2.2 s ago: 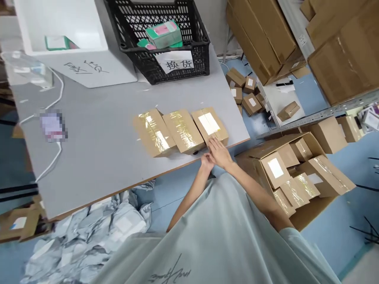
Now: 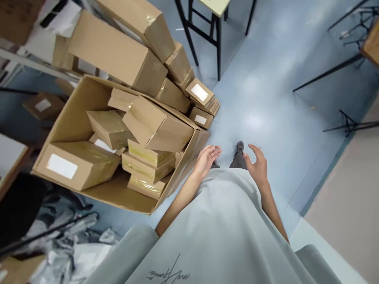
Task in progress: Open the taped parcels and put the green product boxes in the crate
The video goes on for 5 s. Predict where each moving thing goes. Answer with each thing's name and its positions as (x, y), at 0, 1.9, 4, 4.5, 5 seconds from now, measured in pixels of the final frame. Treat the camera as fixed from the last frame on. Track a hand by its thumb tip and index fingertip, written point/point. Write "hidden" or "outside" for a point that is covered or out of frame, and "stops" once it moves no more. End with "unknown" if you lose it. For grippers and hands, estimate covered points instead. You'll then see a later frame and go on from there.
small taped parcel with end label: (200, 93) (211, 84) outside outside outside
left hand: (215, 147)/(212, 148) (204, 95)/(207, 96) unknown
right hand: (245, 153)/(246, 145) (218, 83)/(219, 92) outside outside outside

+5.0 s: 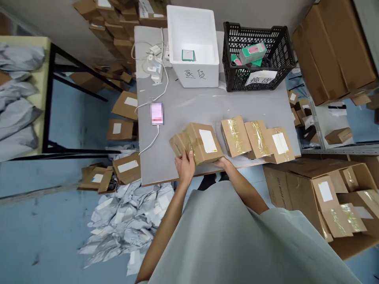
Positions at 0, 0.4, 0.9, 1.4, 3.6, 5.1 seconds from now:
taped cardboard parcel with white labels: (279, 145) (279, 145) (278, 144) (274, 144) (268, 101) (226, 141)
cardboard parcel with yellow tape: (258, 139) (258, 139) (258, 139) (255, 135) (255, 96) (255, 96)
larger cardboard parcel with yellow tape: (236, 136) (236, 136) (236, 136) (233, 132) (235, 97) (235, 97)
small taped parcel with end label: (204, 143) (212, 144) (216, 144) (215, 138) (214, 98) (214, 98)
small taped cardboard parcel: (181, 144) (186, 142) (197, 143) (194, 139) (196, 99) (196, 99)
left hand: (191, 153)/(185, 150) (200, 152)/(188, 145) (199, 146)/(187, 144) (195, 143)/(192, 144) (275, 114)/(268, 109) (209, 158)/(204, 149)
right hand: (213, 147)/(206, 151) (234, 161)/(227, 163) (289, 141)/(286, 142) (281, 138)/(279, 140) (275, 112)/(276, 111) unknown

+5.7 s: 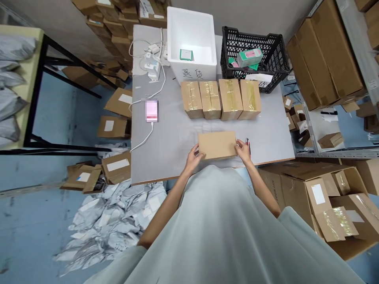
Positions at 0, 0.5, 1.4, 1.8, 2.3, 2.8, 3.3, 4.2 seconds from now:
left hand: (204, 154)/(200, 143) (200, 154)/(202, 152) (198, 150)/(200, 148) (192, 149)/(201, 147) (199, 149)/(201, 146) (202, 152)/(200, 145) (199, 147)/(200, 145) (202, 154)/(200, 148)
right hand: (234, 144)/(234, 139) (235, 152)/(233, 149) (238, 145)/(235, 142) (237, 148)/(235, 143) (240, 142)/(237, 140) (241, 144)/(239, 139) unknown

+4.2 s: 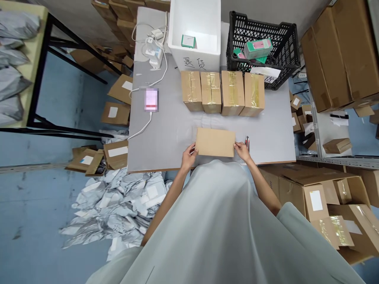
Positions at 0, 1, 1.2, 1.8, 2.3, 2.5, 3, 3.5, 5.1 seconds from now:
taped cardboard parcel with white labels: (216, 143) (223, 144) (223, 142) (219, 144) stops
cardboard parcel with yellow tape: (253, 94) (253, 94) (253, 94) (253, 94) (253, 94) (258, 94) (274, 95) stops
larger cardboard parcel with yellow tape: (233, 92) (233, 92) (233, 92) (233, 92) (232, 91) (239, 93) (255, 94) stops
small taped parcel with end label: (211, 92) (211, 92) (211, 92) (211, 92) (211, 90) (218, 92) (236, 91) stops
small taped cardboard parcel: (191, 90) (191, 90) (191, 90) (191, 90) (192, 90) (199, 91) (218, 90) stops
left hand: (198, 149)/(197, 142) (210, 147)/(209, 143) (211, 147)/(209, 141) (184, 117)/(182, 113) (189, 99)/(186, 95) (196, 101)/(194, 97) (214, 100)/(211, 95) (213, 103)/(205, 99) (201, 143)/(204, 144)

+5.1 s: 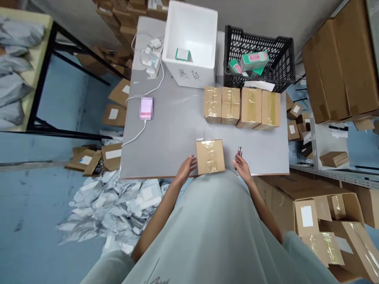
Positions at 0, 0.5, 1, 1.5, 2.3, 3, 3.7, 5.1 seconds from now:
taped cardboard parcel with white labels: (210, 156) (217, 156) (209, 152) (193, 158) (196, 159) (186, 154) (176, 158) (182, 156)
red and black utility knife: (239, 153) (239, 153) (239, 153) (239, 153) (238, 158) (212, 157) (174, 157) (171, 157)
left hand: (190, 156)/(195, 156) (200, 153)/(203, 154) (188, 150)/(193, 149) (175, 158)/(178, 154) (174, 158)/(175, 159) (170, 155)/(172, 151) (163, 160)/(168, 154) (164, 159)/(168, 152)
right hand: (232, 162)/(233, 155) (227, 155)/(235, 145) (232, 151)/(233, 144) (213, 157)/(215, 149) (236, 160)/(241, 158) (210, 155)/(215, 154) (182, 161)/(179, 155) (176, 161)/(173, 160)

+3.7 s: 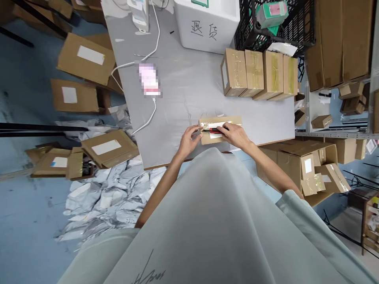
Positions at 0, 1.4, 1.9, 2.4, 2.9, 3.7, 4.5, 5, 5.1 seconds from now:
taped cardboard parcel with white labels: (219, 130) (220, 128) (220, 130) (218, 130) (221, 129) (235, 117) (227, 119) stops
red and black utility knife: (216, 129) (216, 129) (238, 128) (265, 123) (258, 126) (254, 121) (229, 131) (222, 130) (221, 130)
left hand: (203, 134)/(203, 128) (202, 134)/(201, 127) (206, 134)/(203, 128) (204, 134)/(202, 128) (236, 140)/(242, 116) (234, 136)/(220, 103) (211, 117)/(210, 112) stops
right hand: (224, 133)/(217, 128) (221, 132)/(215, 132) (245, 130)/(237, 131) (270, 126)/(264, 125) (257, 131)/(258, 125) (252, 127)/(253, 120) (229, 137)/(228, 128) (224, 136)/(221, 126) (224, 136)/(221, 126)

